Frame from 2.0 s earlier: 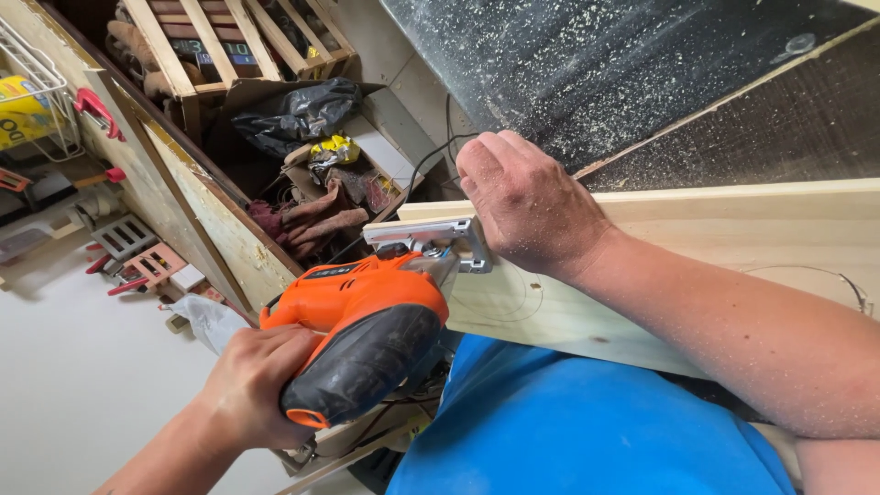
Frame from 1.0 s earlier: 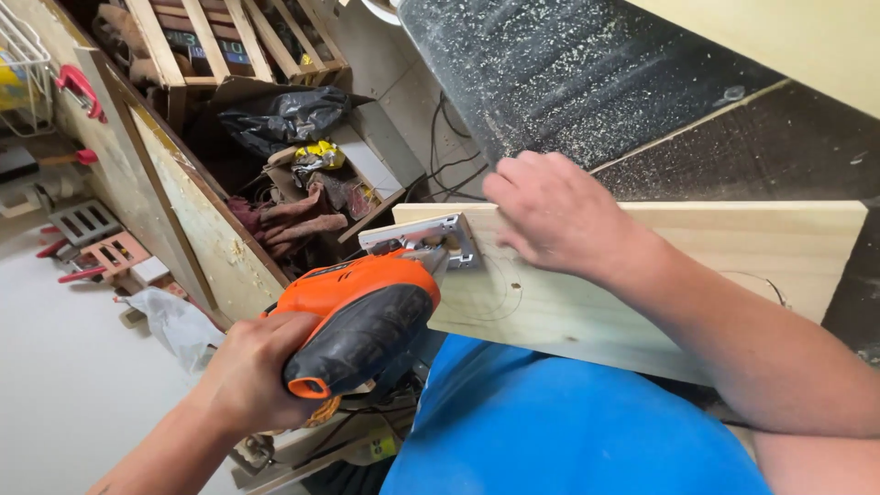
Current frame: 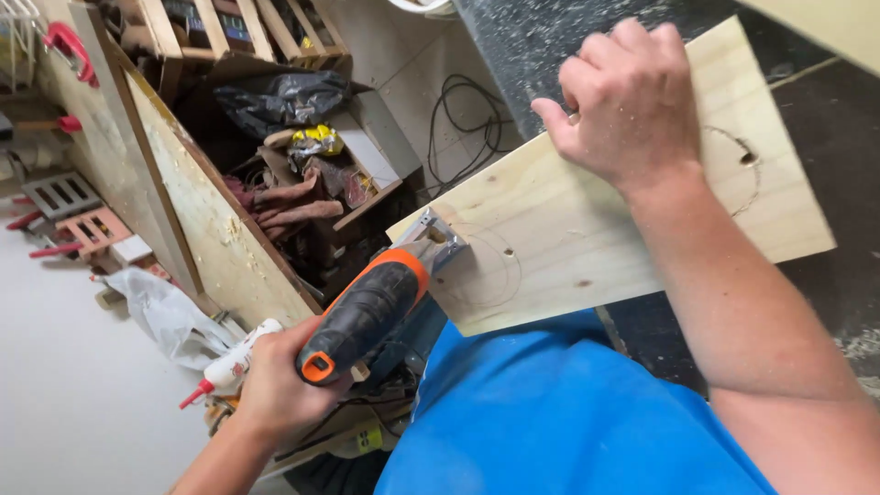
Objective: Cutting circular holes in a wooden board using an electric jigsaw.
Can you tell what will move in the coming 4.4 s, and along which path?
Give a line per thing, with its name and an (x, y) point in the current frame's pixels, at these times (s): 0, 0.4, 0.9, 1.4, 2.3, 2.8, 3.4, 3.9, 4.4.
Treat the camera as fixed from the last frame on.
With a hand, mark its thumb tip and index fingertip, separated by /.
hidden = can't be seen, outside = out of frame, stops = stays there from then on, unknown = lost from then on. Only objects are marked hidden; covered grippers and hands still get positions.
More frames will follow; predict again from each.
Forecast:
orange and black jigsaw: (382, 293) (384, 296) (387, 311) (386, 309) (384, 303) (383, 303) (380, 298) (383, 298) (385, 293)
wooden board with marked circles: (619, 213) (611, 189) (600, 184) (612, 182) stops
left hand: (336, 371)/(353, 334) (350, 369)/(354, 352) (348, 382)/(356, 367) (350, 375)/(350, 371) (344, 359)/(339, 363) (342, 358)/(343, 354) (336, 352)/(335, 350) (342, 351)/(348, 345) (353, 344)/(356, 340)
right hand: (535, 107)/(584, 107) (477, 183)/(513, 167) (467, 176)/(522, 176) stops

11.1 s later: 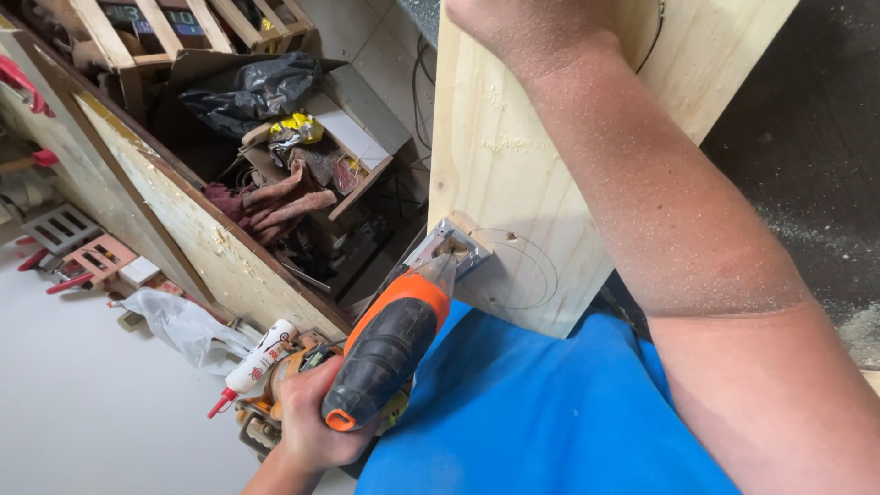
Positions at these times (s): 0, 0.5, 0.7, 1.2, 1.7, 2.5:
left hand: (376, 401)/(369, 388) (374, 391)/(369, 377) (366, 388)/(366, 375) (362, 382)/(364, 374) (361, 377)/(360, 376) (362, 376)/(363, 368)

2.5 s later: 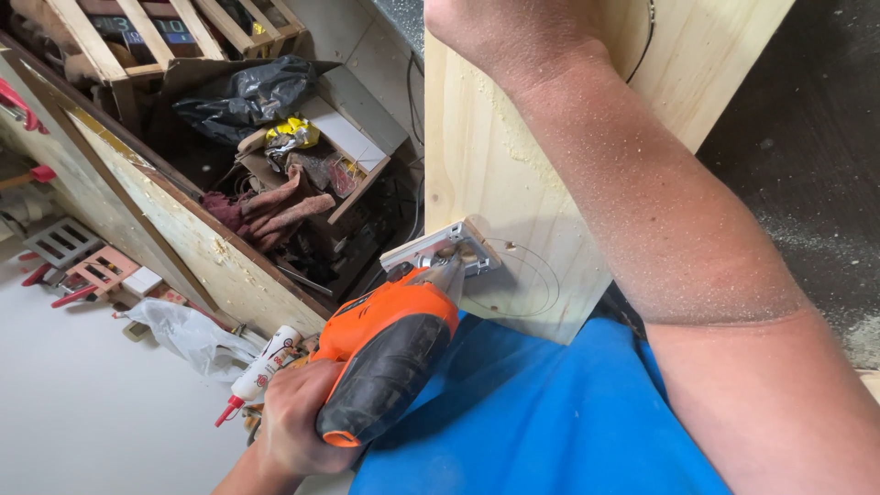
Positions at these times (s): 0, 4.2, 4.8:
wooden board with marked circles: (564, 124) (526, 163) (516, 168)
left hand: (360, 396)/(361, 387) (359, 398)/(374, 377) (376, 404)/(380, 378)
right hand: (419, 72)/(449, 51) (499, 105)/outside (488, 114)/outside

